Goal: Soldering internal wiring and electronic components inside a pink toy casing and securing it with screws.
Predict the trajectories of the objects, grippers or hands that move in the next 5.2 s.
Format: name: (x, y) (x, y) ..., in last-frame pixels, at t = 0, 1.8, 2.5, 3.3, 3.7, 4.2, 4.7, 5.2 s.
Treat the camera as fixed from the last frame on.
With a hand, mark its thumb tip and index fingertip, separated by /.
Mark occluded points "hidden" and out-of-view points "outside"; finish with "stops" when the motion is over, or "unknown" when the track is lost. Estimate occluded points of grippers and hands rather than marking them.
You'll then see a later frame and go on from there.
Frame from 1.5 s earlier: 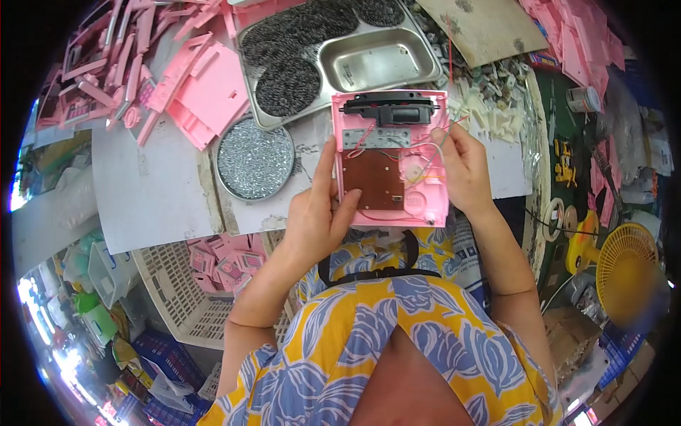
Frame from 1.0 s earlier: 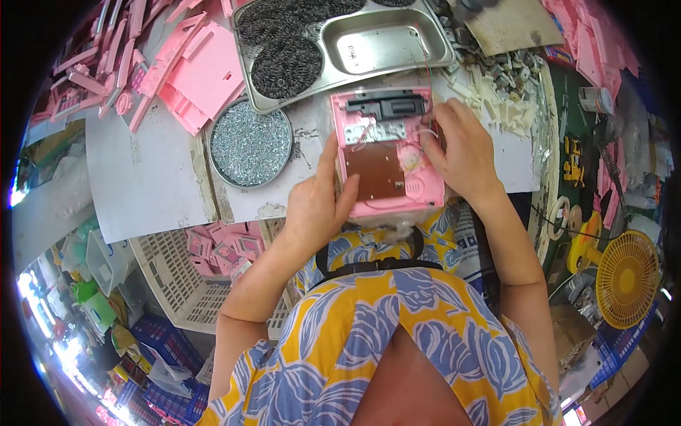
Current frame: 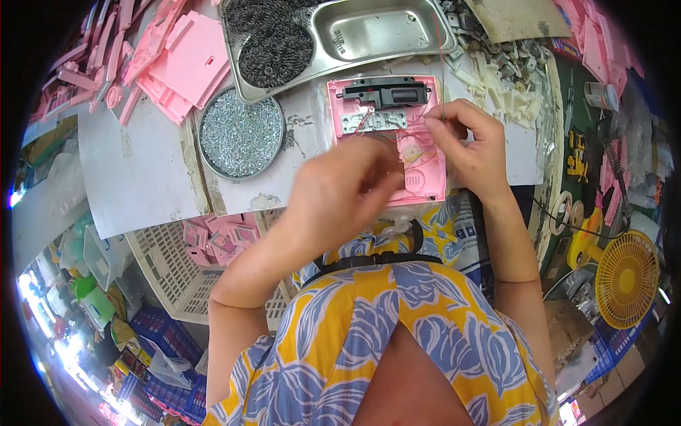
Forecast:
small round black speaker: hidden hidden hidden (478, 115) (415, 177) stops
left hand: (390, 175)/(381, 157) (337, 244)/(341, 237) (357, 217)/(359, 203) (348, 216)/(363, 204) (344, 217)/(362, 201) (344, 181)/(355, 164) (366, 26)/(354, 21) (377, 161)/(381, 155)
right hand: (434, 125)/(435, 118) (365, 213)/(369, 204) unknown

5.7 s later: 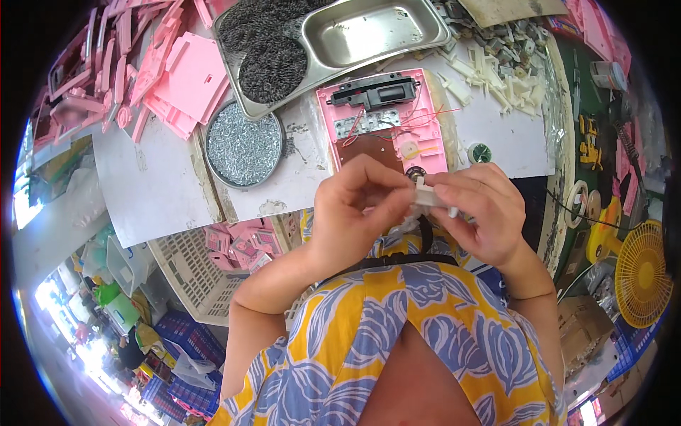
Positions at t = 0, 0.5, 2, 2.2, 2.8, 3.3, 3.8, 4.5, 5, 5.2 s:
white plastic latch: (429, 197) (528, 164) (413, 148) (422, 150) stops
small metal coil spring: (409, 194) (509, 150) hidden hidden hidden hidden hidden hidden hidden hidden
small gray metal motor: hidden hidden hidden hidden (507, 68) (485, 153) (533, 170) (530, 152) stops
left hand: (411, 203)/(406, 188) (422, 168)/(416, 159) (395, 191)/(399, 176) (397, 191)/(398, 177) (412, 178)/(406, 151) (486, 143)/(481, 158) outside outside outside outside
right hand: (437, 208)/(442, 189) (530, 177)/(522, 148) (439, 153)/(435, 139) (496, 82)/(495, 72) (494, 68)/(503, 54) (494, 162)/(500, 149) (549, 169)/(543, 157) (537, 175)/(539, 159) (530, 174)/(534, 147) (531, 173)/(537, 148)

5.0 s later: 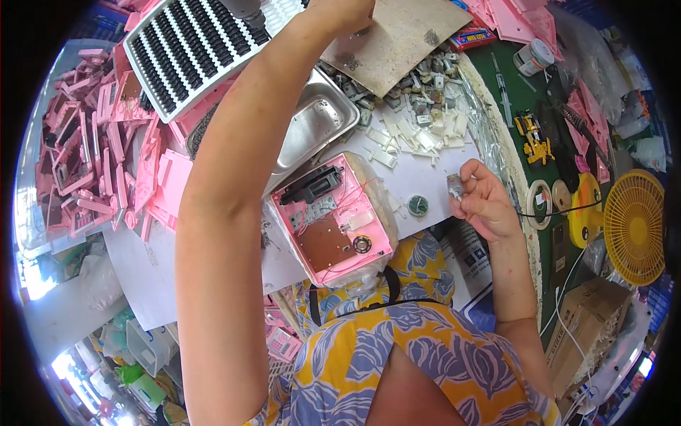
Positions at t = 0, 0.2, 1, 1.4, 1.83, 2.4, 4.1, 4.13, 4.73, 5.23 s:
small gray metal motor: (454, 186) (457, 184) (417, 204) (403, 223) (374, 242) (375, 260) (355, 193) (356, 192) (347, 196) (347, 195)
left hand: (357, 21)/(352, 16) (351, 22)/(344, 14) (342, 205)/(348, 198) (362, 261)/(361, 245) (367, 263)/(355, 236) (360, 268)/(351, 258) (319, 226)/(312, 222) (320, 226)/(313, 222) (319, 212)/(311, 207) (335, 225)/(331, 215)
right hand: (463, 204)/(463, 177) (464, 203)/(466, 176) (430, 209)/(415, 191) (407, 234)/(395, 199) (381, 260)/(364, 222) (375, 273)/(369, 254) (362, 200)/(355, 183) (362, 199)/(356, 183) (352, 209)/(350, 196) (359, 211)/(355, 205)

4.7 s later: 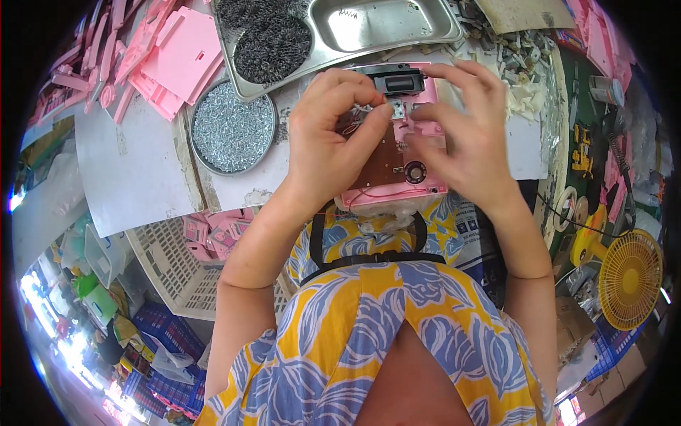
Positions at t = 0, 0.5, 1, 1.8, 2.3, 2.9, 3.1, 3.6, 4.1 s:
black soldering iron: hidden hidden hidden hidden hidden (529, 122) (467, 80) (474, 86) (543, 156)
left hand: (385, 116)/(378, 106) (391, 139)/(397, 125) (395, 148)/(398, 111) (419, 118)/(420, 109) (409, 112)/(408, 105) (414, 112)/(414, 114) (415, 115)/(415, 118) (415, 116)/(415, 118) (415, 120)/(415, 109)
right hand: (420, 129)/(427, 113) (426, 134)/(430, 125) (439, 128)/(444, 117) (593, 168)/(595, 158) (628, 187)/(626, 189) (498, 141)/(522, 91) (439, 118)/(445, 58) (434, 118)/(453, 64) (545, 180)/(542, 149)

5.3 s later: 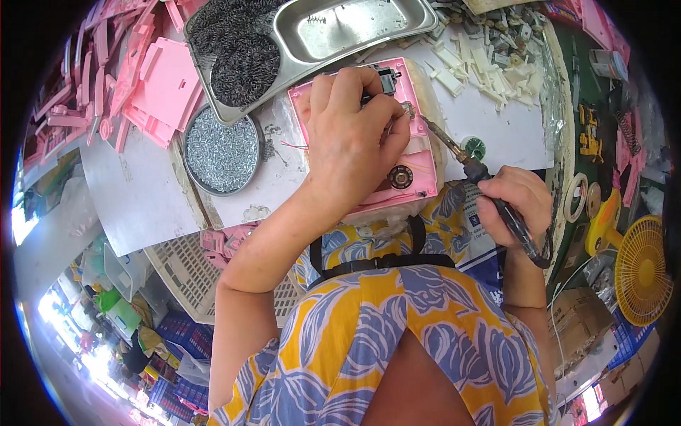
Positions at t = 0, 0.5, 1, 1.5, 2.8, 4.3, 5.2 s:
black soldering iron: (486, 184) (482, 180) (494, 174) (507, 168) (486, 158) (440, 88) (410, 82)
left hand: (398, 121)/(395, 113) (399, 120)/(396, 112) (400, 121)/(397, 113) (398, 121)/(395, 111) (401, 121)/(394, 113) (370, 121)/(369, 116) (363, 119)/(367, 120)
right hand: (477, 193)/(483, 181) (474, 192)/(480, 178) (487, 189)/(496, 172) (499, 183)/(510, 165) (487, 169)/(488, 149) (412, 133)/(426, 65) (386, 119)/(393, 57)

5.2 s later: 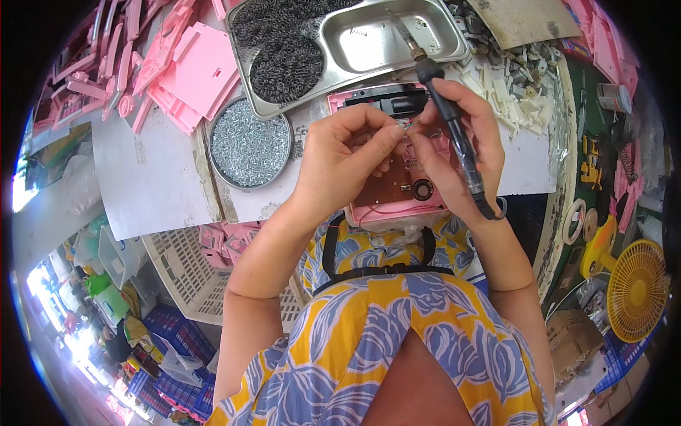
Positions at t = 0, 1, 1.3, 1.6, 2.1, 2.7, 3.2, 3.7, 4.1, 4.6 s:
black soldering iron: (444, 104) (499, 173) (473, 172) (470, 171) (472, 176) (467, 170) (466, 164) (473, 169) (493, 176) (530, 182)
left hand: (397, 132)/(399, 134) (389, 127)/(382, 128) (387, 127)/(378, 129) (386, 126)/(378, 128) (383, 124)/(378, 127) (387, 123)/(379, 126) (389, 125)/(379, 127) (389, 124)/(379, 126) (390, 124)/(379, 126) (396, 151)/(385, 136)
right hand: (417, 134)/(434, 80) (494, 188)/(505, 161) (467, 186)/(474, 165) (463, 184)/(469, 164) (463, 187)/(469, 172) (463, 181)/(467, 165) (460, 174)/(465, 159) (468, 181)/(472, 163) (489, 189)/(496, 171) (522, 194)/(533, 176)

